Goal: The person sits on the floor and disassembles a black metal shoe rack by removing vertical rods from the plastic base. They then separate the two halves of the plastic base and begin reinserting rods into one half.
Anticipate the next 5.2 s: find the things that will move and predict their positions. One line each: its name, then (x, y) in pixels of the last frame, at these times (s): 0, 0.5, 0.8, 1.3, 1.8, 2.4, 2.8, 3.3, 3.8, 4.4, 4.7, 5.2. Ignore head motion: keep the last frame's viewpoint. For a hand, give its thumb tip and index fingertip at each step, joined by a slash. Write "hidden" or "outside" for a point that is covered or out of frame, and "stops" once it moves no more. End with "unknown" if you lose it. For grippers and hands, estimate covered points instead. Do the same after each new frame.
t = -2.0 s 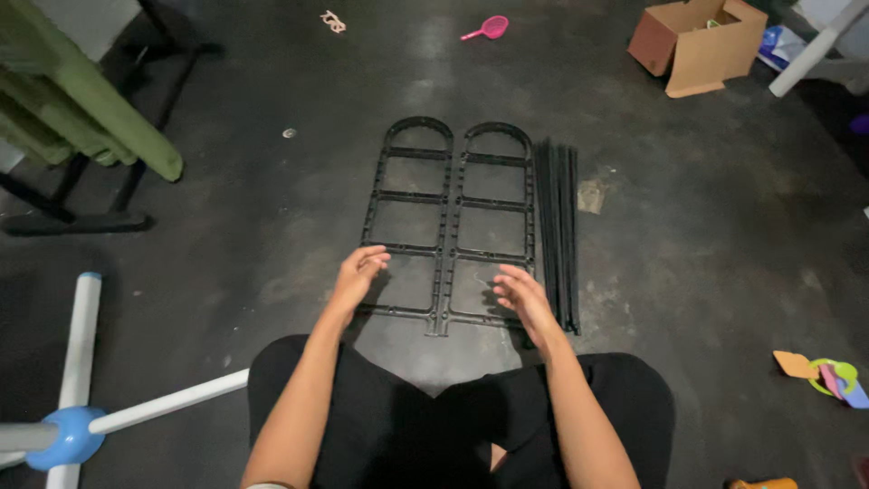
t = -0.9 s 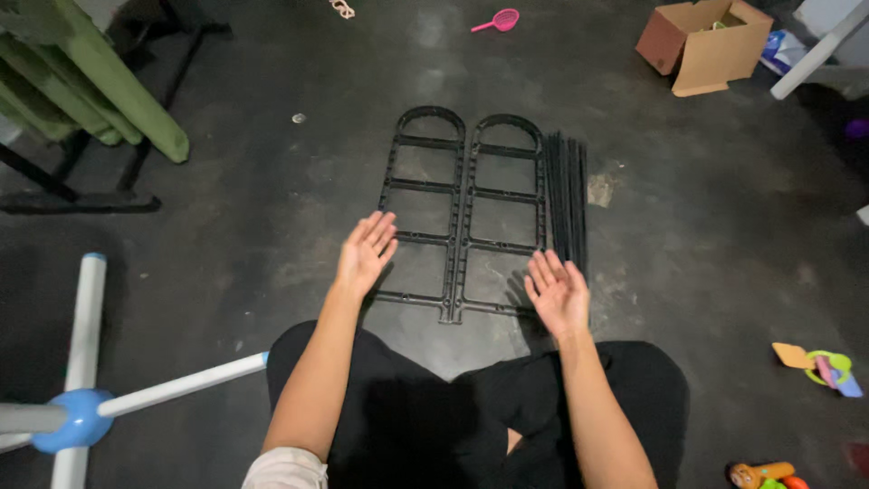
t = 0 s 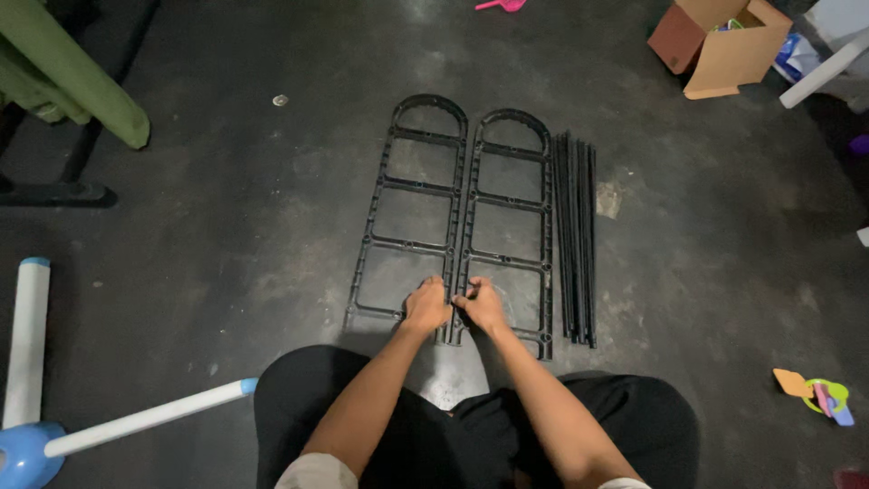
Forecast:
black plastic arched rack frame: (413, 215) (390, 195) (389, 197) (379, 195) (373, 187) (370, 191) (370, 191) (370, 191) (370, 185) (421, 177) (436, 151) (484, 85)
black plastic arched rack frame: (508, 231) (506, 232) (510, 235) (501, 229) (506, 221) (455, 241) (401, 260) (417, 290) (415, 297) (410, 297) (404, 299) (412, 283)
left hand: (446, 306)/(436, 285) (410, 292)/(401, 267) (399, 290)/(395, 261) (384, 287)/(381, 262) (375, 273)/(362, 252) (300, 212)/(293, 214) (244, 237)/(255, 243) (374, 220)/(369, 203) (392, 223)/(393, 214) (417, 221)/(420, 208) (428, 208)/(430, 191) (470, 170)/(463, 154)
right hand: (455, 299)/(474, 283) (453, 299)/(465, 286) (455, 297)/(467, 284) (523, 301)/(552, 287) (551, 273)/(565, 276) (560, 268)/(576, 268) (519, 261)/(523, 246) (501, 261)/(500, 246) (500, 264)/(490, 251) (494, 266)/(486, 249) (487, 266)/(483, 253) (483, 247)/(487, 218)

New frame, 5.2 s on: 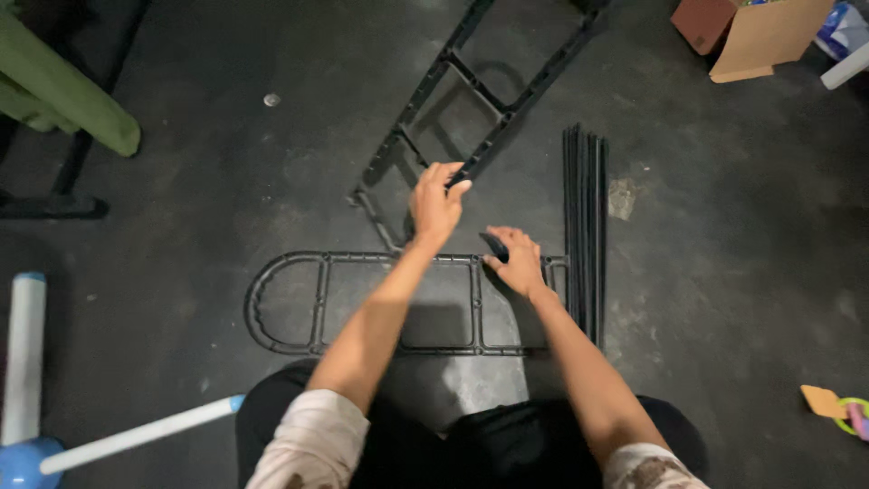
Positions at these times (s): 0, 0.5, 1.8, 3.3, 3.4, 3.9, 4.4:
black plastic arched rack frame: (482, 88) (458, 74) (423, 196) (418, 201) stops
black metal rod: hidden hidden hidden (639, 242) (639, 242) (628, 251) (630, 260)
left hand: (468, 183)/(460, 166) (493, 165)/(473, 141) (446, 234)/(449, 243) (486, 296)/(478, 258) (485, 295)/(477, 259) (485, 308)/(473, 272) (487, 313)/(481, 282)
right hand: (487, 261)/(491, 230) (519, 207)/(530, 194) (512, 259)/(498, 237) (573, 294)/(587, 277) (584, 295)/(609, 276) (609, 301)/(636, 285) (618, 295)/(628, 292)

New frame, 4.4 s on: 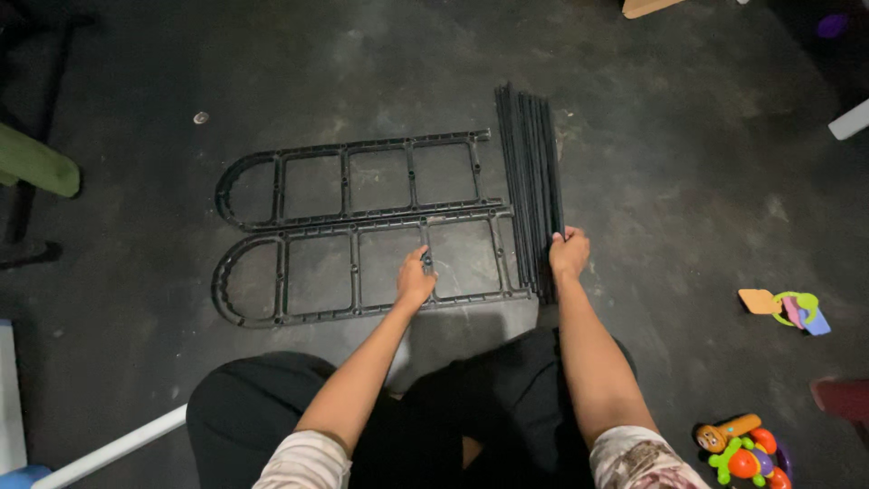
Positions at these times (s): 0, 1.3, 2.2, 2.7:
black metal rod: (558, 198) (334, 128) (289, 96) (211, 125)
left hand: (434, 275)/(424, 246) (257, 266)/(263, 256) (287, 251)/(288, 235) (292, 245)/(286, 234)
right hand: (556, 234)/(566, 230) (306, 232)/(320, 221) (263, 214)/(274, 196) (247, 226)/(248, 212)

